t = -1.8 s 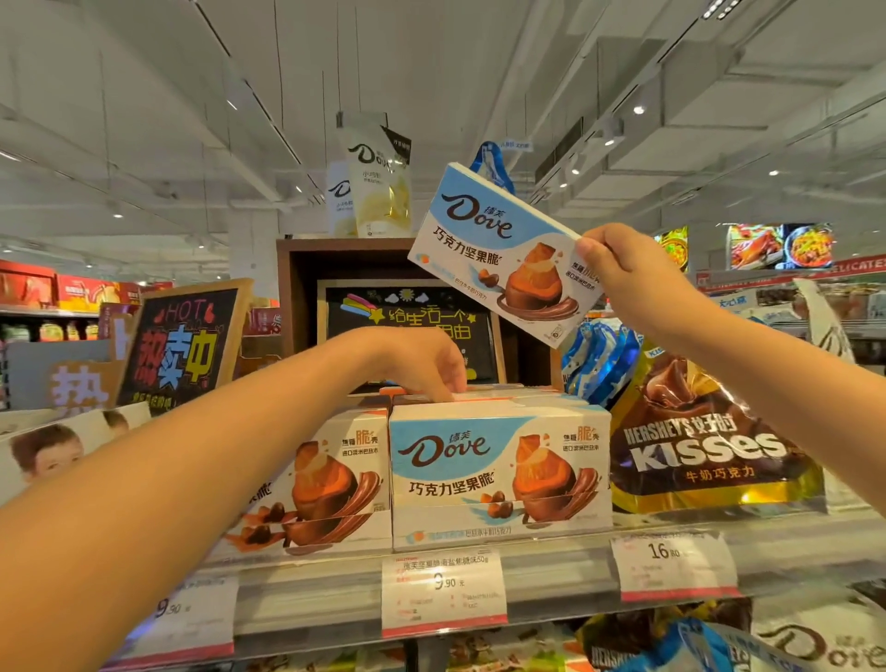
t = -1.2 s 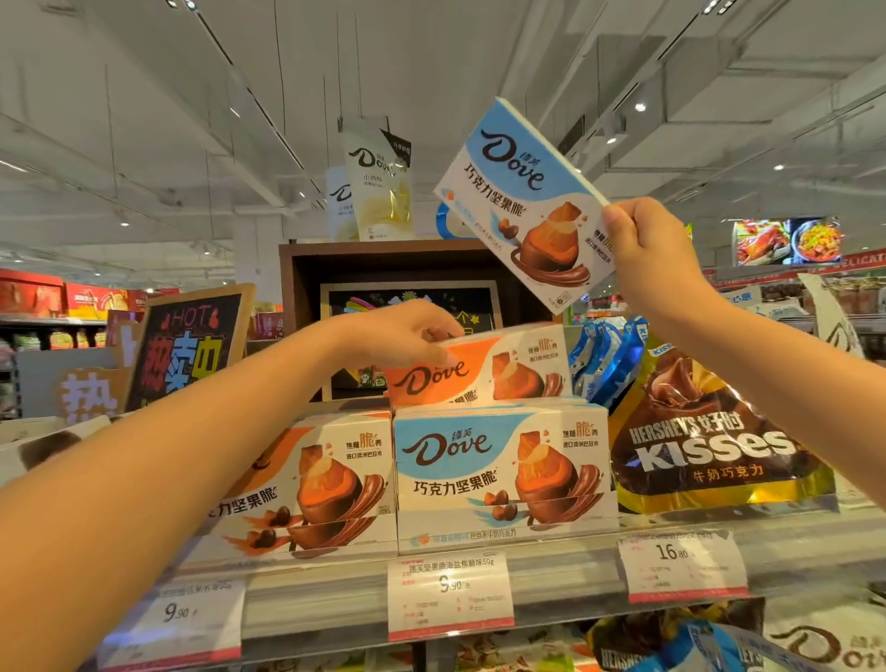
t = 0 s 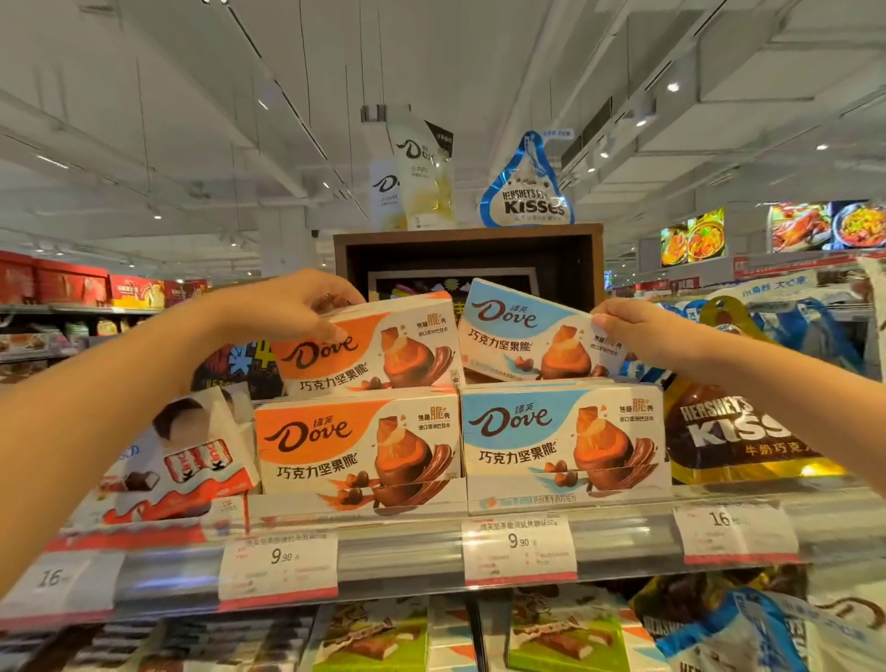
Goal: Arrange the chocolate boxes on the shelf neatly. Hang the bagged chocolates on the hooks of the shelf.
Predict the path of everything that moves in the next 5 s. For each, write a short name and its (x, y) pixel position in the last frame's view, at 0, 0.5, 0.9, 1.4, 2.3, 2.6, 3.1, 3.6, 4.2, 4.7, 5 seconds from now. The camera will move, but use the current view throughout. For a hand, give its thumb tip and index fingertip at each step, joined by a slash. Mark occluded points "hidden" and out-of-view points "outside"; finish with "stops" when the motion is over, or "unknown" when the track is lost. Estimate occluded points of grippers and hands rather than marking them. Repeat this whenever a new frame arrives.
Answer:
brown and gold Kisses bag: (741, 416) (741, 416) (741, 416) (741, 416) (741, 416) (741, 416) (741, 416) (752, 405) (767, 392) (842, 358) outside
left hand: (349, 336)/(372, 312) (331, 354)/(357, 334) (338, 365)/(385, 318) (340, 354)/(378, 327) (420, 338)/(431, 342) (567, 345)/(572, 350) (748, 353)/(729, 322) (734, 351)/(702, 327) (737, 310)/(721, 324) (759, 272)/(787, 286) (837, 342)/(829, 357)
right hand: (589, 315)/(579, 325) (591, 321)/(576, 331) (542, 353)/(537, 348) (426, 370)/(404, 315) (458, 323)/(448, 324) (615, 321)/(608, 329) outside outside outside outside outside

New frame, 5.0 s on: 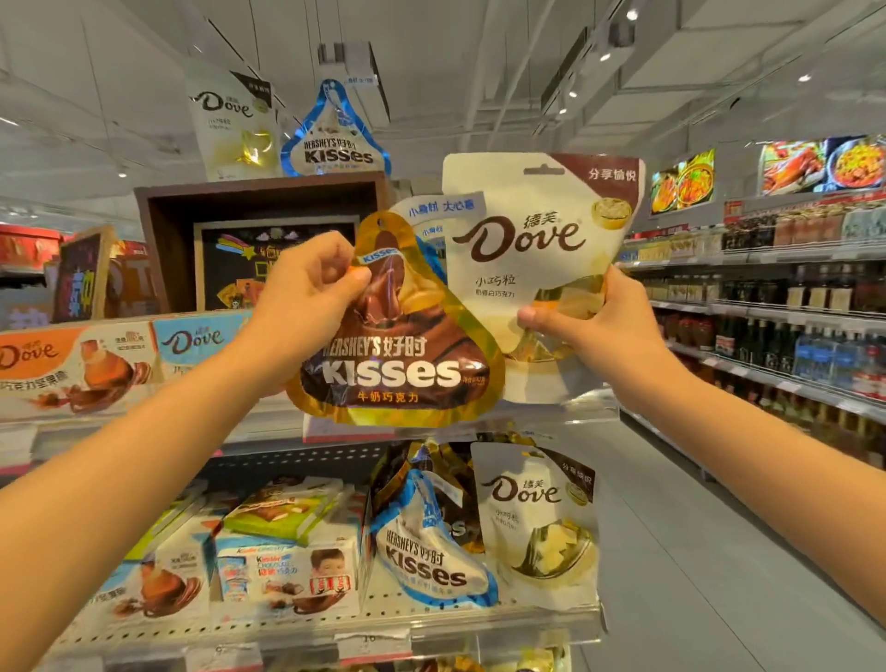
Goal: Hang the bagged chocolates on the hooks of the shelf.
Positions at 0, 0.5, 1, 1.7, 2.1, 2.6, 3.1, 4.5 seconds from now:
brown and gold Kisses bag: (395, 339) (447, 516) (410, 576) (354, 639) outside outside outside (547, 547)
white Dove pouch: (540, 270) (482, 363) (450, 470) (406, 521) (426, 559) (497, 599) (436, 577) (358, 613)
white Dove pouch: (537, 524) (537, 524) (537, 524) (537, 518) (572, 518) (538, 528) (463, 508) hidden
left hand: (365, 263)/(362, 275) (432, 420)/(416, 422) (387, 476)/(382, 491) (342, 539)/(337, 552) (358, 569)/(351, 585) (439, 595)/(419, 609) (371, 576)/(370, 587) (328, 577)/(336, 562)
right hand: (517, 313)/(546, 265) (480, 441)/(488, 401) (511, 519)/(501, 501) (555, 512)/(552, 510) (593, 514)/(586, 514) (532, 571)/(528, 577) (493, 534)/(502, 513) (559, 500)/(569, 505)

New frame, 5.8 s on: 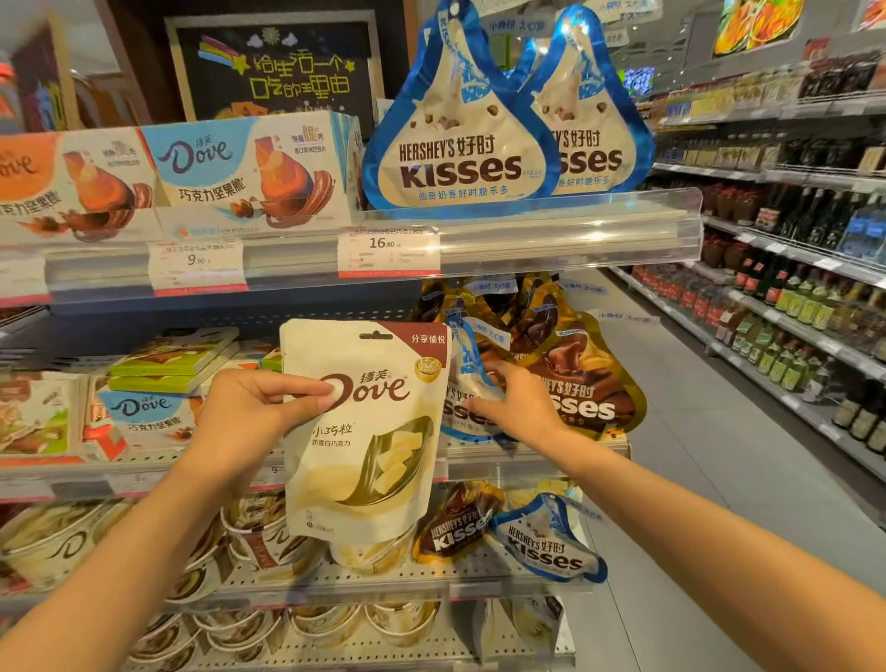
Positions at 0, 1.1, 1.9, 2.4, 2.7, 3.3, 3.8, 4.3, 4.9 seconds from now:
white Dove pouch: (364, 430) (335, 390) (346, 385) (394, 432) (428, 466) (462, 556) (499, 598) (531, 584) (525, 564)
white Dove pouch: hidden hidden hidden hidden hidden (390, 583) (436, 597) (448, 567) (458, 562)
blue and white Kisses bag: (471, 385) (484, 90) (450, 130) (456, 141) (456, 141) hidden hidden hidden hidden
brown and gold Kisses bag: (457, 521) (457, 521) (457, 521) (457, 521) (457, 521) (457, 521) (457, 521) (457, 521) (481, 489)
left hand: (335, 399)/(338, 379) (293, 347)/(294, 330) (305, 345)/(304, 325) (352, 386)/(333, 357) (389, 430)/(353, 396) (426, 545)/(423, 542) (458, 583)/(459, 571) (436, 507)/(434, 497) (451, 498)/(456, 531)
right hand: (463, 400)/(483, 361) (509, 109)/(519, 101) (470, 145)/(488, 89) (459, 372)/(495, 335) (476, 436)/(485, 398) (505, 531)/(500, 518) (547, 579)/(540, 572) (574, 564)/(566, 562) (564, 540)/(557, 534)

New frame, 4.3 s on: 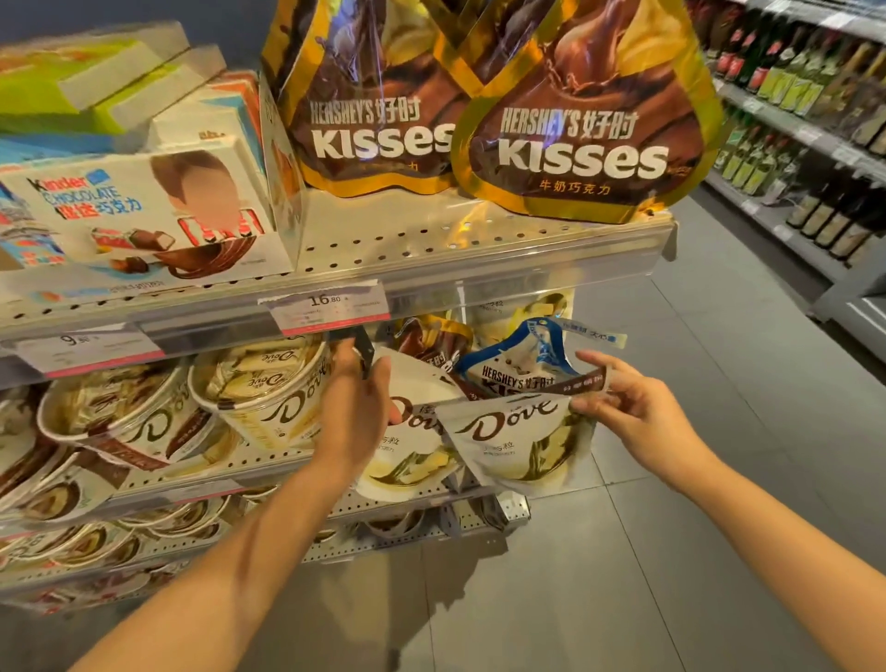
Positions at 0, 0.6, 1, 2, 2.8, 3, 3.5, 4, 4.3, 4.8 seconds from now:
white Dove pouch: (523, 436) (514, 408) (549, 371) (530, 343) (536, 363) stops
white Dove pouch: (408, 430) (423, 417) (424, 434) (410, 454) (417, 442) (409, 451) (439, 437) (429, 450) (414, 445) (413, 376)
brown and gold Kisses bag: (426, 339) (433, 334) (410, 346) (395, 375) (401, 358) (384, 359) (400, 353) (376, 368) (338, 429) (304, 464)
blue and white Kisses bag: (523, 360) (523, 360) hidden hidden (620, 353) (638, 364) (652, 402) (570, 547) (547, 537) (501, 480)
left hand: (383, 359)/(378, 347) (403, 344)/(415, 384) (370, 365)/(380, 415) (354, 386)/(369, 444) (362, 367)/(377, 420) (355, 369)/(370, 425) (377, 370)/(397, 399) (363, 385)/(382, 418) (353, 408)/(369, 448) (267, 423)/(289, 462)
right hand: (575, 401)/(563, 400) (559, 374)/(550, 368) (594, 334)/(588, 340) (561, 328)/(571, 345) (641, 339)/(633, 326) (658, 332)/(664, 338) (691, 365)/(685, 388) (463, 454)/(469, 432) (470, 421)/(467, 445) (471, 366)/(467, 389)

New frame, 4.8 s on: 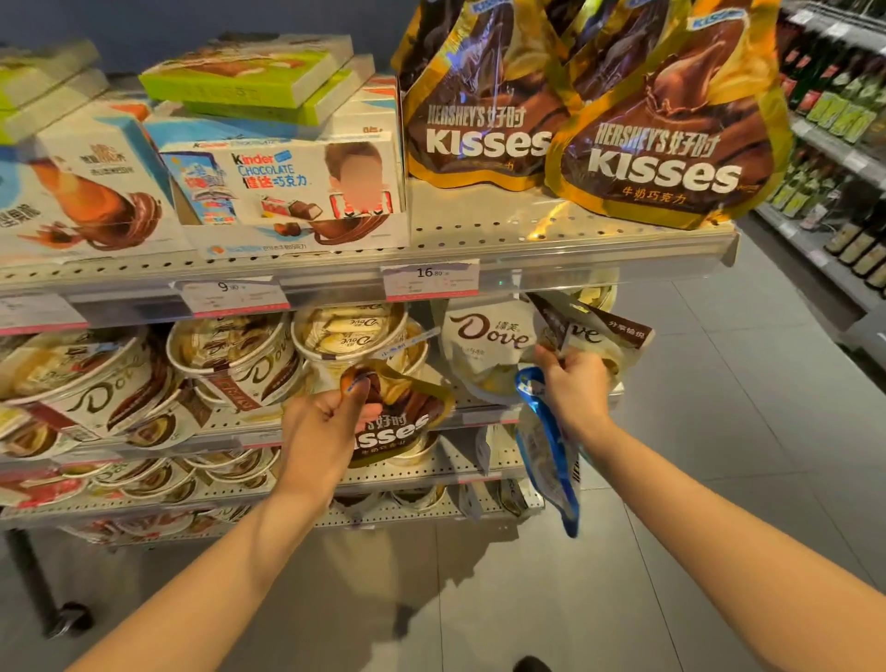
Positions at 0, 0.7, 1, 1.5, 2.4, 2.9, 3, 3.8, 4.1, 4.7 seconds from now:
brown and gold Kisses bag: (390, 413) (395, 414) (404, 408) (425, 305) (485, 177) (492, 163) (483, 183) stops
blue and white Kisses bag: (548, 450) (533, 432) (549, 441) (577, 390) (633, 321) (681, 217) (723, 140) hidden outside outside
left hand: (364, 374)/(373, 411) (368, 377)/(389, 395) (386, 366)/(396, 402) (406, 223)/(420, 263) (505, 54)/(523, 86) outside outside outside outside outside
right hand: (534, 345)/(530, 365) (522, 334)/(540, 339) (531, 355)/(539, 384) (597, 372)/(586, 372) (683, 239)/(690, 243) (793, 57)/(835, 64) outside unknown

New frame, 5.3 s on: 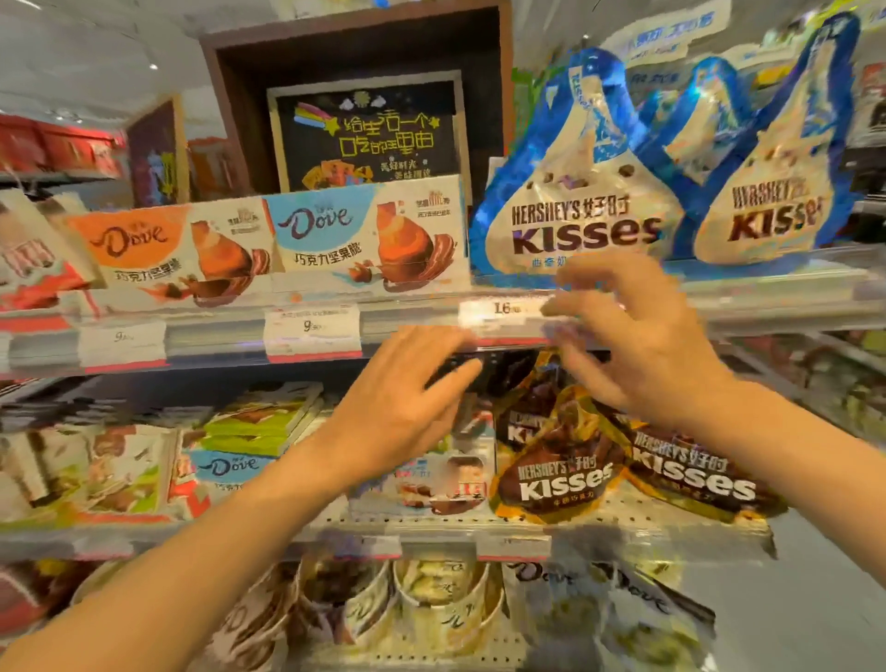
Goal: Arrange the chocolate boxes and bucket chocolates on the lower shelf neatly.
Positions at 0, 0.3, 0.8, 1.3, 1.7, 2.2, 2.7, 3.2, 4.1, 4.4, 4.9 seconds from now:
stack of green and white chocolate boxes: (406, 418) (406, 418) (415, 406) (418, 396) (384, 403) (275, 419) (108, 459) (13, 465) (62, 416) (46, 418) (62, 423)
stack of green and white chocolate boxes: (263, 420) (263, 420) (263, 420) (282, 421) (285, 415) (253, 407) (110, 420) (74, 424) outside outside outside
left hand: (453, 383)/(471, 350) (360, 454)/(357, 416) (409, 430)/(398, 406) (310, 459)/(303, 386) (262, 440)/(265, 406) (212, 463)/(204, 403) (39, 417)/(56, 391) outside/(34, 418) outside outside outside
right hand: (559, 318)/(551, 298) (431, 421)/(442, 401) (415, 406)/(438, 423) (417, 396)/(433, 384) (377, 409)/(399, 386) (269, 407)/(256, 403) (120, 403)/(123, 411) (39, 395)/(45, 401) (64, 405)/(76, 382) (51, 412)/(53, 372) (59, 423)/(75, 365)

